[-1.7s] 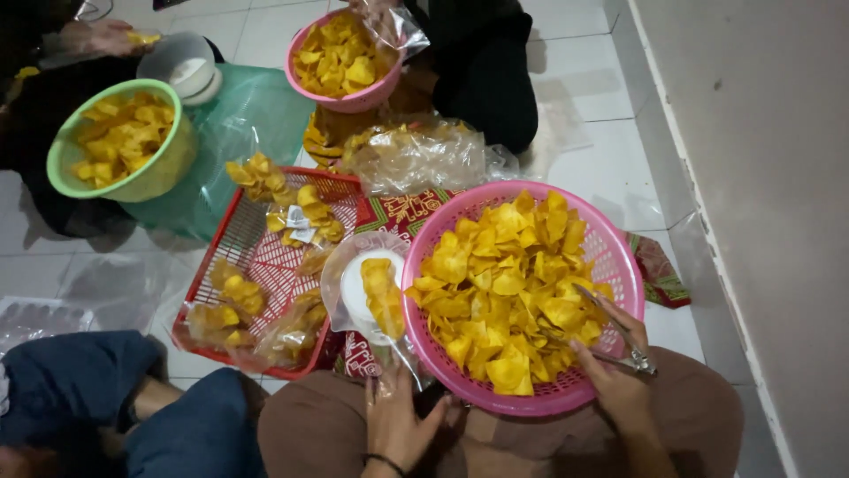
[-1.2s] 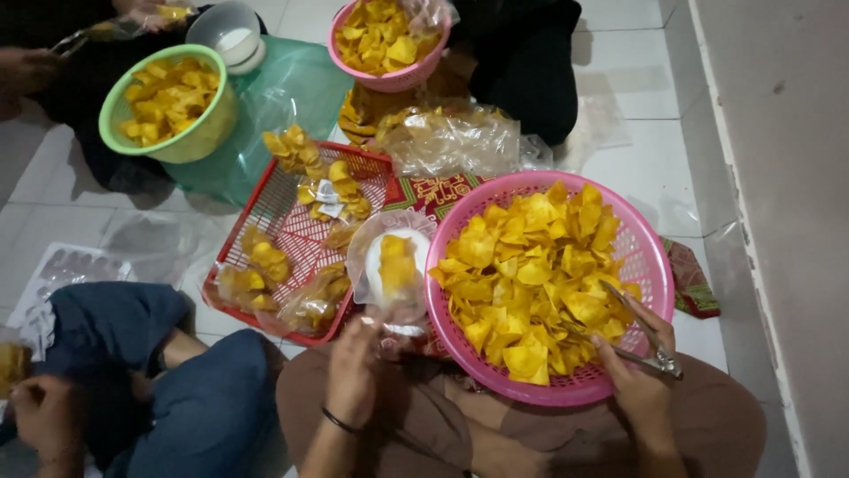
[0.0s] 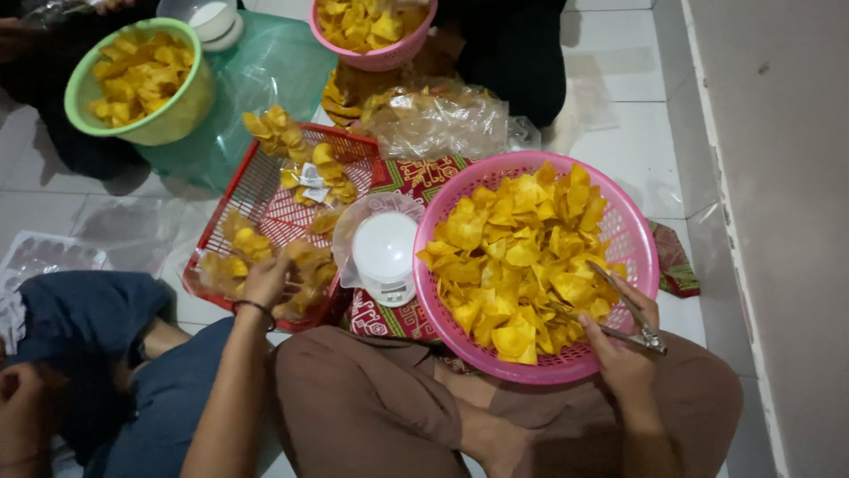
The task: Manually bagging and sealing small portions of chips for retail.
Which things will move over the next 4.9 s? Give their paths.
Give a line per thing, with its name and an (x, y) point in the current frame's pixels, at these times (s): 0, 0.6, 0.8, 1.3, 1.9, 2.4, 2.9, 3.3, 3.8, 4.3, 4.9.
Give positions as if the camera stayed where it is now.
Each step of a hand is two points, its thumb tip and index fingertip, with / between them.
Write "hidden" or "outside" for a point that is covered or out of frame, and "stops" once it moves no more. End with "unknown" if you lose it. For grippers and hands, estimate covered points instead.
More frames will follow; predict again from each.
metal tongs: (626, 316) (646, 336) (605, 343) stops
clear plastic bag: hidden hidden hidden hidden (660, 217) (732, 183) (574, 404) (566, 376) (550, 338) (562, 305) (518, 334)
left hand: (287, 261)/(296, 273) (327, 302)/(328, 299) (388, 319)/(384, 305) (452, 329)/(430, 284) (435, 334)/(408, 293) (439, 332)/(416, 294) (506, 387)/(505, 319) (474, 367)/(489, 342) (469, 346)/(484, 332) (477, 346)/(477, 297) (488, 322)/(490, 285)
right hand: (583, 318)/(621, 281) (581, 342)/(634, 294) (561, 361)/(604, 306) (689, 270)/(730, 231) (675, 254)/(682, 249) (738, 211)/(752, 209) (680, 429)/(695, 419) (672, 388)/(668, 369) (689, 376)/(686, 365) (662, 382)/(667, 373) (561, 401)/(590, 338)

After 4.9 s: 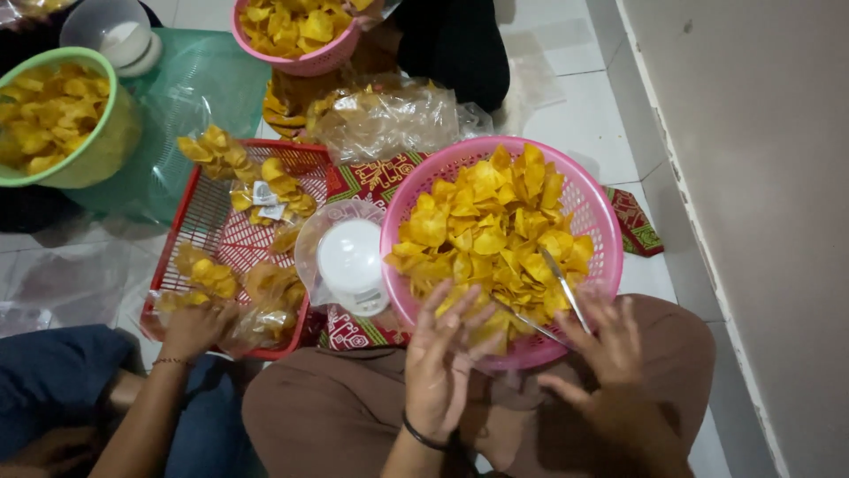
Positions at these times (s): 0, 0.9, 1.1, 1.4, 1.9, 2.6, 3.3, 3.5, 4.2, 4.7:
metal tongs: (554, 305) (583, 351) (550, 355) (540, 356) (559, 346) (558, 346) (542, 353) (534, 345) (532, 353) (590, 332)
clear plastic bag: (484, 325) (425, 317) (423, 322) (421, 325) (421, 328) (420, 325) (411, 314) (418, 310) (424, 319) (392, 308)
left hand: (452, 319)/(451, 280) (410, 312)/(395, 272) (414, 314)/(398, 271) (422, 316)/(405, 272) (421, 318)/(401, 274) (423, 319)/(403, 274) (434, 317)/(410, 272) (455, 322)/(425, 274) (457, 327)/(433, 277) (426, 315)/(403, 268)
right hand: (537, 384)/(555, 318) (639, 392)/(621, 394) (594, 394)/(584, 394) (578, 394)/(572, 384) (603, 385)/(598, 382) (605, 383)/(599, 379) (587, 380)/(582, 379) (585, 374)/(572, 349) (581, 385)/(575, 374) (651, 373)/(636, 379)

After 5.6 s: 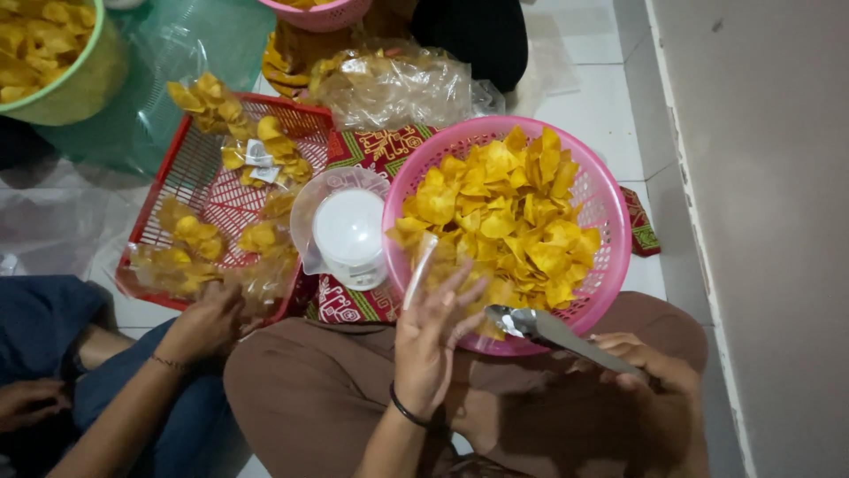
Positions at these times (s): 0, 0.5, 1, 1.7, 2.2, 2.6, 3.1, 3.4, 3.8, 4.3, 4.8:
metal tongs: (568, 341) (558, 346) (565, 328) (558, 350) (615, 308) (579, 336) (608, 303) (583, 266) (557, 286) (561, 325) (562, 368)
clear plastic bag: (444, 279) (458, 284) (461, 290) (460, 278) (437, 280) (439, 274) (436, 282) (470, 283) (459, 270) (401, 291) (406, 291)
left hand: (446, 298)/(427, 252) (496, 342)/(471, 266) (478, 310)/(459, 264) (487, 331)/(476, 276) (471, 309)/(477, 296) (464, 303)/(468, 299) (476, 310)/(474, 287) (514, 332)/(512, 316) (495, 331)/(507, 305) (446, 302)/(458, 270) (457, 306)/(459, 266)
right hand: (618, 385)/(611, 390) (587, 382)/(584, 377) (599, 371)/(593, 379) (591, 387)/(580, 371) (663, 356)/(646, 365) (638, 366)/(622, 379) (646, 352)/(625, 360) (550, 349)/(578, 328) (565, 340)/(573, 341) (584, 398)/(595, 382) (604, 401)/(601, 396)

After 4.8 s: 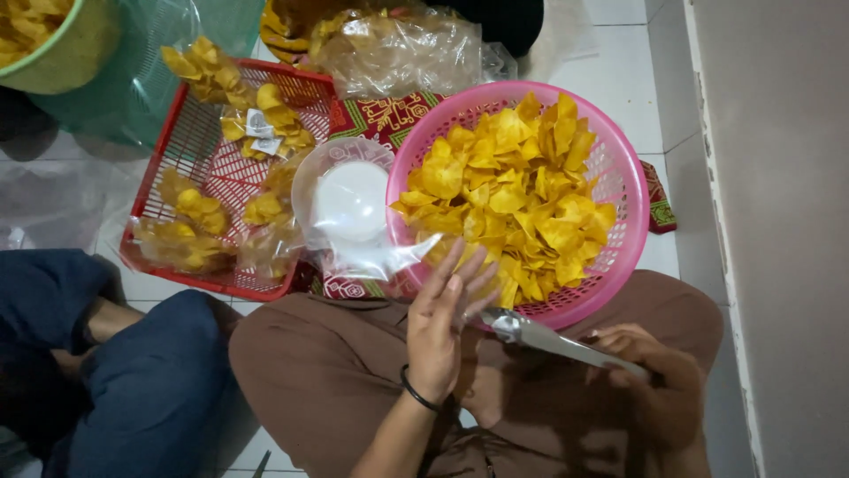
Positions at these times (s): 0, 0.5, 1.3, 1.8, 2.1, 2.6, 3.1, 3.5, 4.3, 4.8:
metal tongs: (564, 345) (557, 326) (561, 325) (559, 316) (566, 330) (552, 322) (573, 321) (571, 337) (555, 305) (524, 335)
clear plastic bag: (405, 266) (447, 279) (459, 270) (463, 269) (461, 266) (463, 270) (450, 256) (464, 265) (472, 278) (458, 312)
left hand: (457, 282)/(459, 240) (489, 303)/(468, 250) (465, 285)/(453, 239) (498, 321)/(469, 248) (486, 316)/(456, 245) (492, 320)/(457, 244) (468, 290)/(451, 242) (472, 293)/(485, 265) (513, 331)/(488, 276) (493, 319)/(499, 286)
right hand: (606, 379)/(602, 374) (589, 351)/(579, 355) (611, 361)/(607, 376) (604, 358)/(597, 369) (605, 363)/(605, 380) (600, 361)/(578, 353) (624, 366)/(618, 369) (608, 378)/(609, 362) (591, 350)/(577, 347) (566, 379)/(560, 389)

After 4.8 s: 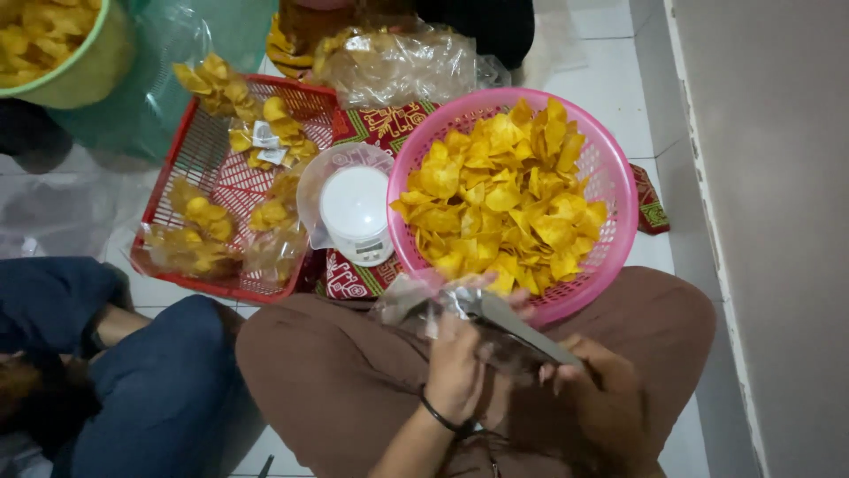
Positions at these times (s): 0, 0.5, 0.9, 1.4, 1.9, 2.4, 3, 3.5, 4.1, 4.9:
metal tongs: (517, 329) (552, 317) (552, 292) (490, 188) (519, 183) (523, 166) (588, 161) (555, 190) (585, 155) (611, 149)
clear plastic bag: (451, 308) (477, 296) (498, 295) (472, 193) (472, 204) (477, 209) (371, 170) stops
left hand: (484, 313)/(491, 282) (512, 318)/(528, 285) (513, 292)/(520, 273) (483, 192)/(491, 183) (463, 192)/(473, 176) (436, 191)/(465, 166) (383, 168)/(381, 148) (348, 163)/(351, 145) (342, 161)/(342, 143) (369, 161)/(364, 141)
right hand: (559, 371)/(554, 382) (593, 364)/(580, 374) (594, 328)/(577, 344) (548, 197)/(537, 213) (567, 184)/(549, 204) (563, 176)/(543, 168) (639, 171)/(634, 132) (557, 219)/(555, 165) (569, 162)/(584, 147) (609, 142)/(620, 154)

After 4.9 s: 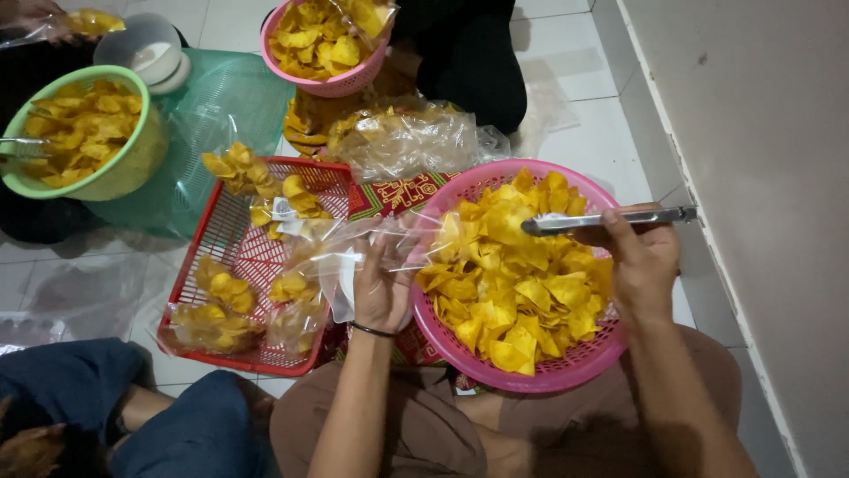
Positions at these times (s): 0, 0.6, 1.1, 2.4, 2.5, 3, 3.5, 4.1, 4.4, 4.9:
metal tongs: (608, 222) (587, 234) (560, 245) (537, 255) (533, 255) (603, 224) (585, 268) (599, 278) (671, 213) (557, 255)
clear plastic bag: (378, 248) (397, 254) (421, 259) (427, 258) (426, 262) (490, 222) (512, 243) (487, 277) (460, 228) (374, 213)
yellow chip: (508, 223) (490, 248) (462, 255) (444, 258) (438, 262) (463, 222) (506, 254) (451, 276) hidden hidden
left hand: (380, 238)/(374, 218) (413, 248)/(400, 223) (439, 256)/(420, 222) (455, 270)/(442, 229) (453, 270)/(444, 226) (393, 245)/(416, 203) (492, 309)/(433, 210) (464, 269)/(452, 250) (425, 249)/(407, 234) (410, 246)/(388, 230)
right hand: (604, 215)/(616, 225) (583, 228)/(596, 234) (564, 236)/(572, 235) (538, 262)/(546, 242) (531, 262)/(539, 239) (599, 244)/(623, 216) (576, 284)/(584, 246) (602, 310)/(608, 265) (681, 246)/(711, 199) (554, 270)/(560, 232)

